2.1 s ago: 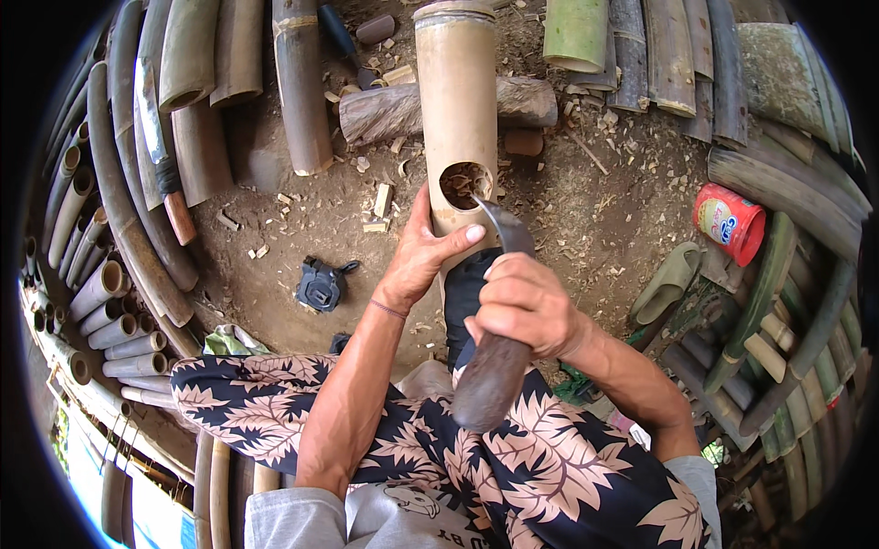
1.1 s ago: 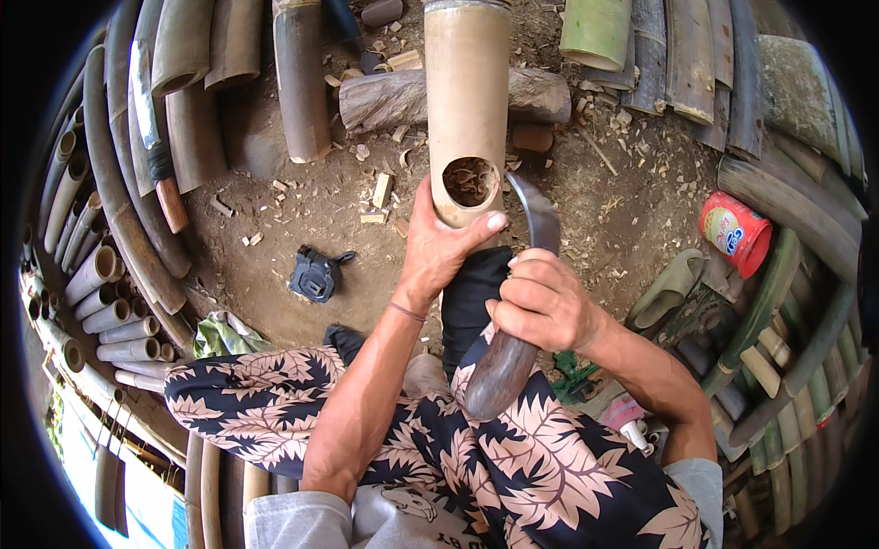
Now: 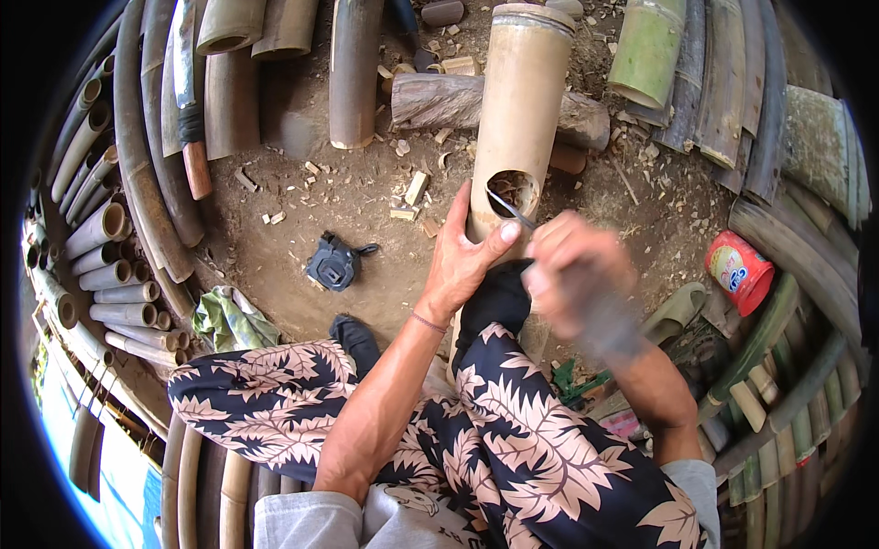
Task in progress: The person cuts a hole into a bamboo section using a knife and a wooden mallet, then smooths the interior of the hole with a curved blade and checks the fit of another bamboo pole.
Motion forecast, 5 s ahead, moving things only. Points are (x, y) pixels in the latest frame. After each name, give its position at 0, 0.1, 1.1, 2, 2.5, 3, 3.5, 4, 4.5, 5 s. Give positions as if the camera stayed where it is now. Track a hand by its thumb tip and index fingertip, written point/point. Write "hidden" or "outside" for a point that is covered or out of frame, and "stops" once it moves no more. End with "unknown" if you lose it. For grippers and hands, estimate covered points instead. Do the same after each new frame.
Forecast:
pale bamboo tube with two holes: (514, 158) (514, 158) (517, 199) stops
curved knife with dark wooden handle: (570, 272) (614, 214) (738, 238) (591, 305) stops
long gray-brown bamboo pole: (135, 158) (135, 158) (135, 158) (133, 141) (61, 204) hidden (760, 507) (765, 506) (753, 505) (763, 492)
left hand: (519, 224)/(478, 184) (524, 224)/(480, 183) (413, 186)/(366, 161) (185, 205)/(162, 200) (143, 259)/(150, 190) unknown
right hand: (537, 264)/(555, 250) (584, 209)/(603, 192) (675, 220)/(692, 203) (563, 326)/(589, 307) (555, 344)/(582, 329) (547, 367)/(574, 356) (597, 397)/(628, 388) outside unknown

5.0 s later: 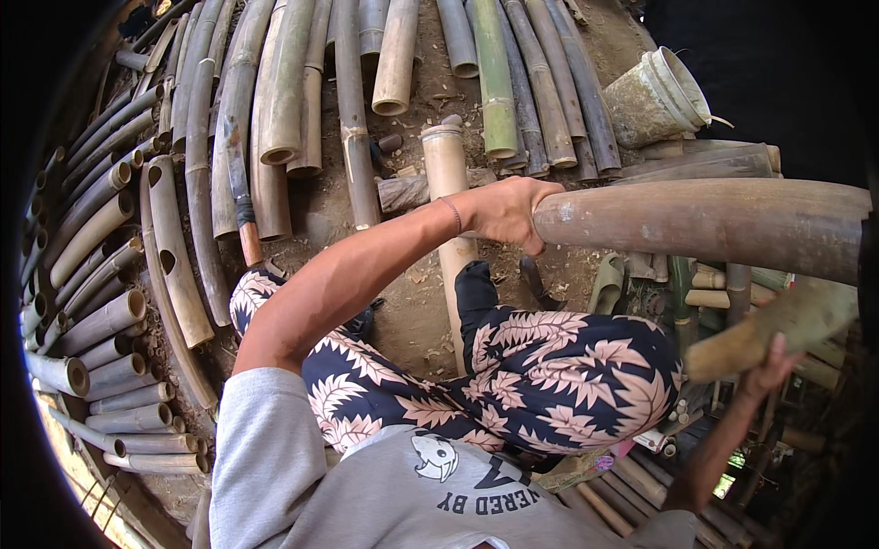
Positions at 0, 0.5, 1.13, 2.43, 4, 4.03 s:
curved knife with dark wooden handle: (537, 284) (527, 278) (590, 275) (538, 276) stops
long gray-brown bamboo pole: (659, 220) (635, 231) (625, 218) (590, 230) (180, 205) (176, 209)
pale wooden mallet club: (769, 332) (489, 261) stops
left hand: (542, 252)/(564, 217) (536, 255)/(559, 218) (542, 252)/(561, 213) (541, 253)/(532, 191) (207, 219)/(177, 227) (202, 232)/(173, 241)
right hand: (774, 337)/(802, 310) (522, 283)/(533, 262) (579, 289)/(583, 269) (589, 254)/(603, 209) (500, 243)/(497, 197) (505, 254)/(502, 213)

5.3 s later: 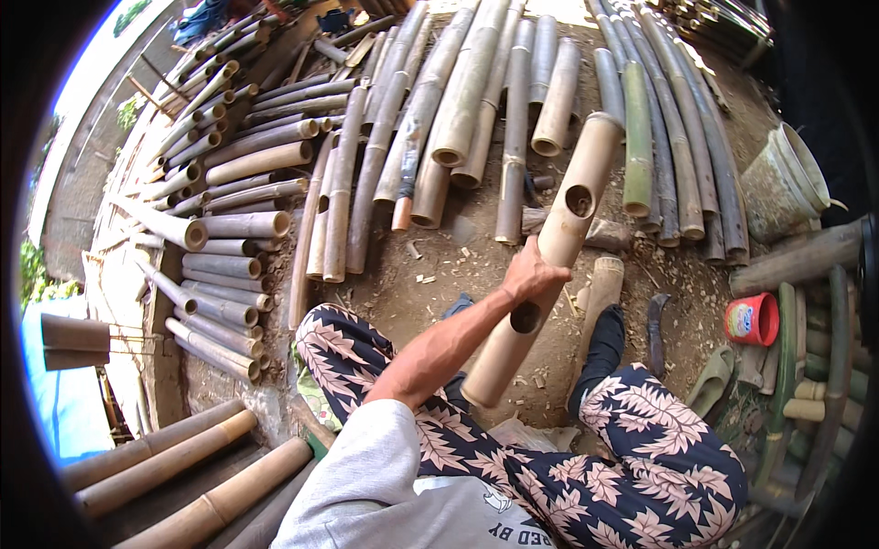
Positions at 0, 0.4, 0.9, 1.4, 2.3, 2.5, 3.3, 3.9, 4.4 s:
pale bamboo tube with two holes: (552, 254) (390, 189) (450, 232) (422, 203) (289, 192) stops
slender brown bamboo pole: (306, 226) (306, 226) (306, 226) (304, 231) (268, 207) (298, 146) (666, 183) (662, 173) (662, 173)
short thick pale bamboo section: (558, 96) (558, 96) (558, 96) (558, 96) (558, 96) (558, 96) (558, 96) (570, 139) (570, 253)
left hand: (562, 273)/(536, 243) (358, 180)/(381, 151) (414, 223)/(443, 204) (310, 311)/(287, 299) (306, 340)/(294, 324) (318, 274)/(312, 255) (582, 204)/(550, 176) (560, 193)/(576, 208) (560, 334)/(555, 319)
right hand: (613, 416)/(632, 408) (654, 403)/(675, 396) (518, 358)/(533, 275) (440, 290)/(453, 258) (316, 276)/(325, 258) (364, 278)/(369, 244) (650, 239)/(677, 224) (611, 210)/(605, 213) (558, 287)/(580, 269)

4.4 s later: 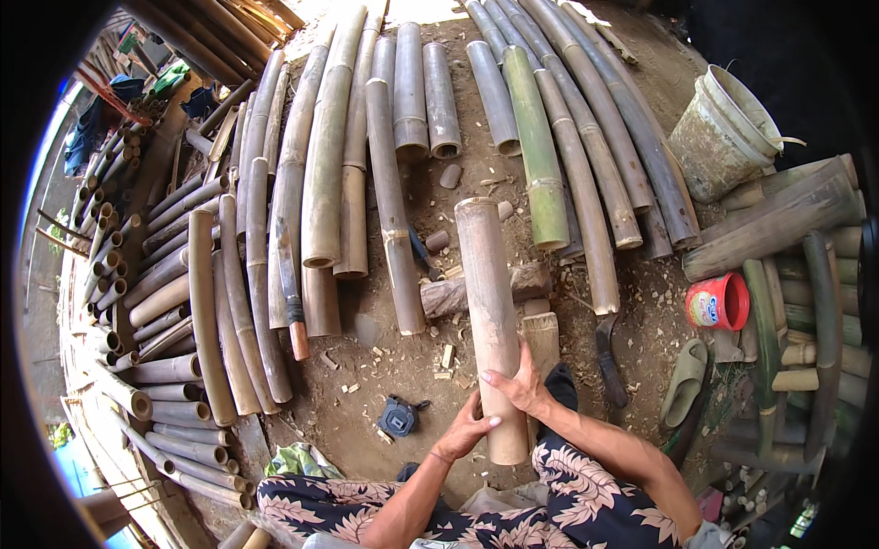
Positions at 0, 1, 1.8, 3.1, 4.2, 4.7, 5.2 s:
pale wooden mallet club: (541, 350) (541, 350) (548, 387) (580, 377) stops
short thick pale bamboo section: (492, 327) (504, 359) (492, 357) (521, 335) (498, 327) stops
machete with orange wooden handle: (290, 291) (290, 291) (290, 291) (295, 280) (640, 260) (661, 248) (605, 240)
left hand: (501, 418)/(497, 388) (476, 378)/(511, 376) (504, 429)/(506, 408) (313, 319)/(283, 315) (515, 332)/(494, 316) (516, 331)/(491, 321) (498, 296)/(455, 310)
right hand: (486, 373)/(510, 332) (576, 443)/(590, 429) (578, 440)/(596, 422) (574, 450)/(582, 426) (610, 295)/(621, 287) (647, 316)/(654, 299) (649, 286)/(642, 286)

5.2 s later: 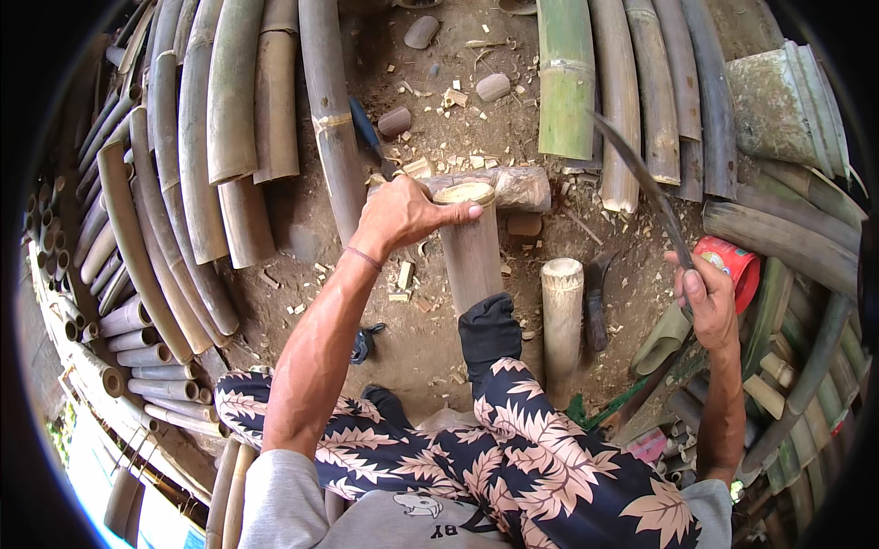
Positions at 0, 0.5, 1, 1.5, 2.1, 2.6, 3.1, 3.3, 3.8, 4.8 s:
slender brown bamboo pole: (618, 93) (618, 93) (618, 93) (618, 93) (618, 93) (640, 47) (605, 58) (426, 72) (342, 111) (344, 131)
machete with orange wooden handle: (662, 213) (586, 237) (685, 242) (753, 323) (706, 335) (524, 216) stops
gray bamboo pole with pale middle node: (331, 119) (331, 119) (331, 119) (327, 77) (279, 80) (327, 102) (321, 103) (327, 123) (325, 143) (326, 151)
left hand: (477, 216)/(417, 219) (479, 213)/(417, 222) (424, 195)/(391, 209) (372, 232)/(334, 203) (305, 253)/(273, 222) (352, 263)/(363, 246) (388, 265)/(378, 238) (398, 269)/(382, 248) (359, 267)/(370, 244) (357, 271)/(373, 249)
right hand: (684, 272)/(670, 256) (607, 249)/(632, 237) (703, 262)/(716, 259) (744, 346)/(744, 327) (652, 355)/(696, 337) (593, 191)/(641, 166) (562, 238)/(555, 188) (441, 261)/(457, 198) (413, 241)/(422, 196) (412, 254)/(403, 231)

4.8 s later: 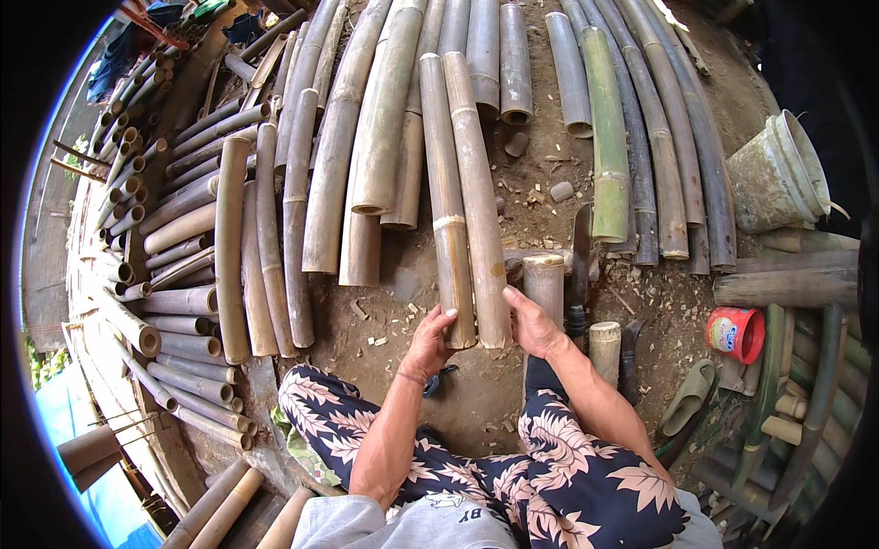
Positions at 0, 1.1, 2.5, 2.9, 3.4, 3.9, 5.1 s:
pale wooden mallet club: (604, 354) (604, 354) (604, 354) (604, 354) (604, 354) (604, 354) (599, 378)
slender brown bamboo pole: (479, 195) (432, 225) (482, 318) (517, 312) (525, 308) (531, 303) (456, 122)
machete with orange wooden handle: (580, 274) (580, 274) (620, 287) (662, 283) (653, 303) (645, 308) (491, 221)
gray bamboo pole with pale middle node: (446, 213) (433, 79) stops
left hand: (451, 307)/(461, 298) (339, 177)/(413, 165) (392, 458)/(340, 293) (437, 515)/(394, 341) (463, 518)/(435, 351) (462, 453)/(422, 280) (462, 255)/(441, 250)
right hand: (502, 294)/(489, 284) (547, 395)/(566, 344) (603, 327)/(615, 302) (654, 321)/(652, 302) (664, 323)/(665, 311) (665, 316)/(668, 306) (578, 413)/(612, 393)

